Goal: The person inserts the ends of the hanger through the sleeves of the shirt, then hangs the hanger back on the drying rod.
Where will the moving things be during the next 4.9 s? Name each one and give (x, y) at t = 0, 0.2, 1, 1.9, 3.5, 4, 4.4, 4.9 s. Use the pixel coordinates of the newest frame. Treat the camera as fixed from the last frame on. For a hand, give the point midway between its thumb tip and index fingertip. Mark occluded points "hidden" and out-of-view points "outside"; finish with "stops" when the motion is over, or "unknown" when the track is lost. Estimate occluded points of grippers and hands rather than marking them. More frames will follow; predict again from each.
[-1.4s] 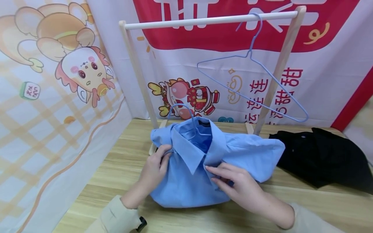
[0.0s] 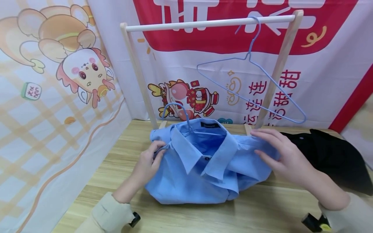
light blue shirt: (207, 165) (206, 165) (207, 166) (208, 168) (210, 150) (211, 142) (210, 133) (209, 132)
blue wire hanger: (191, 130) (190, 130) (194, 128) (200, 125) (209, 102) (215, 90) (224, 74) (218, 72)
left hand: (163, 148) (163, 148) (164, 148) (156, 147) unknown
right hand: (249, 143) (252, 143) (256, 144) (266, 140) (274, 130) (278, 124) (283, 115) (284, 106)

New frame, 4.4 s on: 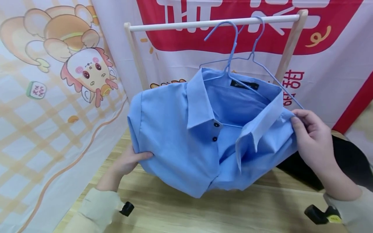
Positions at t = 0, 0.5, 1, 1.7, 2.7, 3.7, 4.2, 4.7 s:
light blue shirt: (213, 133) (211, 132) (210, 132) (207, 122) (206, 114) (199, 116) (195, 120) (193, 121)
blue wire hanger: (227, 74) (221, 72) (210, 76) (202, 61) (194, 44) (180, 47) (175, 55) (173, 60)
right hand: (286, 115) (287, 106) (279, 98) (267, 82) (252, 62) (230, 64) (223, 77) (217, 87)

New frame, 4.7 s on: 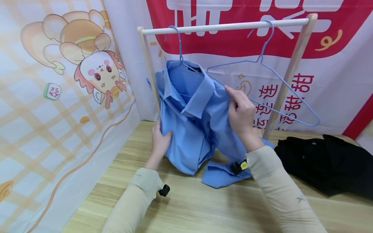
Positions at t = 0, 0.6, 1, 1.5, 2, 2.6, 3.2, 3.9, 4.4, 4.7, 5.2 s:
left hand: (162, 124) (162, 125) (161, 126) (174, 126) (193, 134) (229, 147) (267, 152) (279, 150) (277, 148) (272, 147) (278, 149)
right hand: (226, 90) (238, 99) (236, 110) (242, 125) (260, 138) (282, 142) (300, 143) (332, 144) (350, 154) (360, 159) unknown

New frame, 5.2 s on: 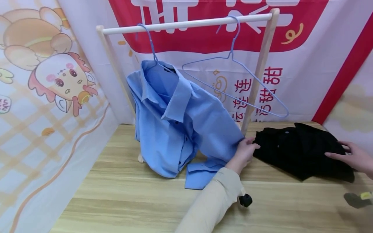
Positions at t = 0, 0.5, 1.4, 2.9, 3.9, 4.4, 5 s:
black shirt: (300, 151) (302, 151) (302, 149) (303, 162) stops
left hand: (255, 142) (264, 140) (271, 143) (265, 159) (279, 157) (280, 165) (277, 161)

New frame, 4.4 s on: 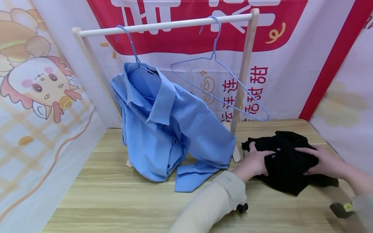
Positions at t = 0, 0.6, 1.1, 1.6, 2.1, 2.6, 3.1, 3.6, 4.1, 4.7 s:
black shirt: (287, 161) (286, 159) (285, 159) (284, 158) (282, 155) (279, 158) (267, 161) (256, 170) (243, 178) (234, 190)
left hand: (268, 163) (265, 159) (265, 160) (264, 159) (261, 156) (260, 160) (247, 166) (235, 175) (221, 184) (211, 193)
right hand: (295, 161) (299, 161) (299, 161) (299, 160) (299, 160) (299, 163) (286, 165) (274, 172) (261, 180) (249, 188)

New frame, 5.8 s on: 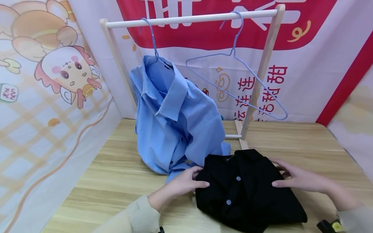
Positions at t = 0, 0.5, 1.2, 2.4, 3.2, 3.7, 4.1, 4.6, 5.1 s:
black shirt: (246, 190) (247, 191) (230, 194) (224, 185) (222, 185) (223, 180) (225, 179) (224, 179) (226, 182)
left hand: (203, 176) (207, 180) (191, 188) (183, 162) (181, 163) (179, 157) (176, 153) (176, 154) (181, 161)
right hand: (267, 169) (266, 174) (251, 177) (245, 155) (236, 155) (246, 155) (248, 153) (253, 148) (259, 149)

